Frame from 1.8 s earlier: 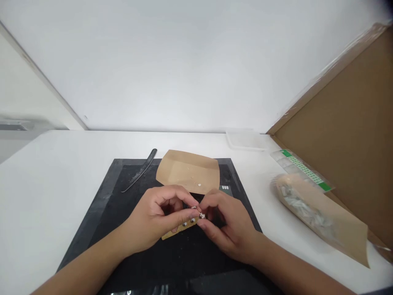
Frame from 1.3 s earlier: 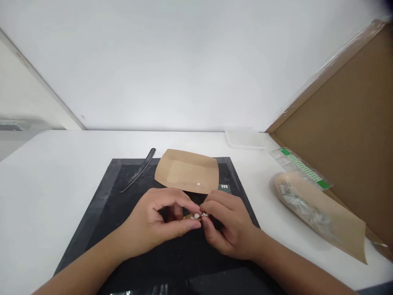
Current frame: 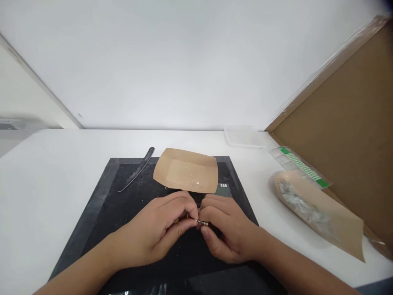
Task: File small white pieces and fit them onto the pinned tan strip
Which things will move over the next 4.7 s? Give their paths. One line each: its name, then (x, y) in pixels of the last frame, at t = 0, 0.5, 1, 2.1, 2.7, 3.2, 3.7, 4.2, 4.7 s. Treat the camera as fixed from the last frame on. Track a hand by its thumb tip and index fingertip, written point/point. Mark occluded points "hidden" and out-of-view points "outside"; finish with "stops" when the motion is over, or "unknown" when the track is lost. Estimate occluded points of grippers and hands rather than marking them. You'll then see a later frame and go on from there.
small metal pin holder: (202, 222) (201, 212) (200, 208) (199, 207) (198, 205) (196, 205) (195, 209) stops
small white piece: (197, 220) (199, 211) (198, 208) (195, 208) (195, 206) (193, 205) (191, 208) (191, 210) (190, 211)
left hand: (191, 219)/(191, 226) (193, 214)/(199, 215) (192, 208)/(199, 211) (190, 208)/(198, 209) (190, 205)/(196, 209) (190, 207)/(194, 210) (188, 208)/(193, 212) (187, 210)/(190, 217) (188, 212)/(192, 219)
right hand: (202, 228)/(203, 233) (203, 212)/(202, 224) (203, 210)/(203, 220) (201, 210)/(202, 220) (198, 208)/(202, 222) (196, 210)/(199, 223) (195, 212)/(197, 226) (194, 211)/(198, 228) (194, 207)/(201, 228)

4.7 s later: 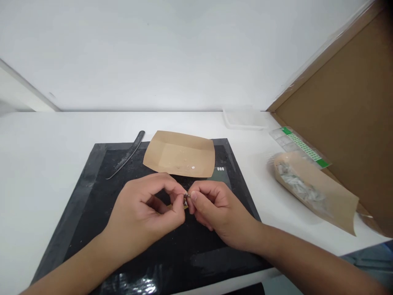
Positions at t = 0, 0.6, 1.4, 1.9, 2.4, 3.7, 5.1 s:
small metal pin holder: (187, 195) (187, 197) (187, 199) (189, 201) (191, 196) (155, 218) (157, 219)
small white piece: (185, 195) hidden hidden hidden (167, 163) stops
left hand: (180, 198)/(184, 204) (184, 199)/(187, 203) (181, 190)/(179, 197) (166, 166)/(168, 169) (155, 154)/(158, 152) (153, 163)/(157, 159) (149, 162)/(155, 160)
right hand: (186, 192)/(194, 213) (190, 193)/(190, 210) (188, 205)/(182, 209) (187, 204)/(178, 202) (188, 199)/(181, 198) (157, 216)/(152, 218) (155, 229)/(155, 214)

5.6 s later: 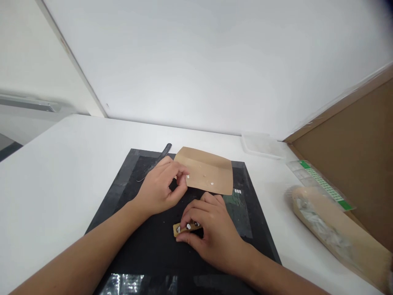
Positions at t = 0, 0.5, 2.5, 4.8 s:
left hand: (183, 176)/(188, 175) (184, 178)/(190, 175) (177, 191)/(188, 199) (178, 192)/(190, 202)
right hand: (175, 239)/(183, 230) (196, 226)/(194, 209) (317, 222)/(322, 214) unknown

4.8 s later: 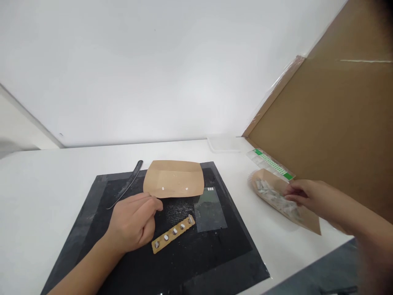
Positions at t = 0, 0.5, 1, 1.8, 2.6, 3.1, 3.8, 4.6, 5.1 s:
small white piece: hidden hidden hidden (269, 176) (187, 202) (182, 200) (188, 186) (195, 180) (193, 182)
left hand: (147, 206)/(160, 212) (147, 206)/(160, 212) (147, 206)/(160, 212) (149, 206)/(161, 211) (179, 210)/(189, 204) (177, 202)/(181, 201) (164, 199)/(168, 197) (128, 183)/(121, 190) (125, 184)/(123, 191)

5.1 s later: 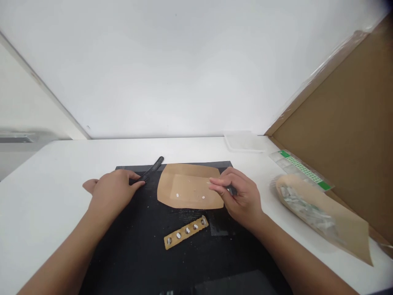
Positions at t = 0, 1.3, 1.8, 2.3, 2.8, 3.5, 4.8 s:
black curved nail file: (147, 174) (186, 191) (187, 191) (186, 191) (186, 188) (187, 187) (189, 187)
small white piece: (210, 183) (195, 185) (194, 188) (192, 189) (193, 185) (196, 178) (202, 177)
left hand: (141, 177)/(139, 183) (184, 194)/(190, 195) (185, 195)/(192, 192) (184, 195)/(190, 192) (183, 193)/(188, 196) (183, 191)/(188, 194) (186, 193)/(191, 187)
right hand: (211, 183)/(211, 185) (201, 186)/(198, 192) (199, 184)/(205, 198) (198, 182)/(205, 195) (198, 181)/(205, 194) (197, 179)/(205, 192) (203, 178)/(205, 180)

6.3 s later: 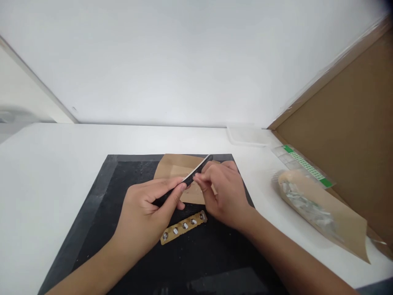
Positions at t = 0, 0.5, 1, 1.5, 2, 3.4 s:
black curved nail file: (187, 181) (187, 180) (187, 178) (186, 181) (186, 180) (179, 169)
small white piece: (195, 177) (202, 168) (204, 166) (197, 174) (191, 181) (210, 170)
left hand: (184, 186)/(192, 183) (183, 186)/(192, 182) (183, 185)/(192, 180) (184, 187)/(192, 184) (184, 186)/(191, 185) (173, 179)/(172, 174)
right hand: (202, 170)/(209, 182) (203, 170)/(209, 181) (203, 171)/(210, 183) (203, 170)/(209, 182) (201, 171)/(208, 184) (213, 169)/(217, 175)

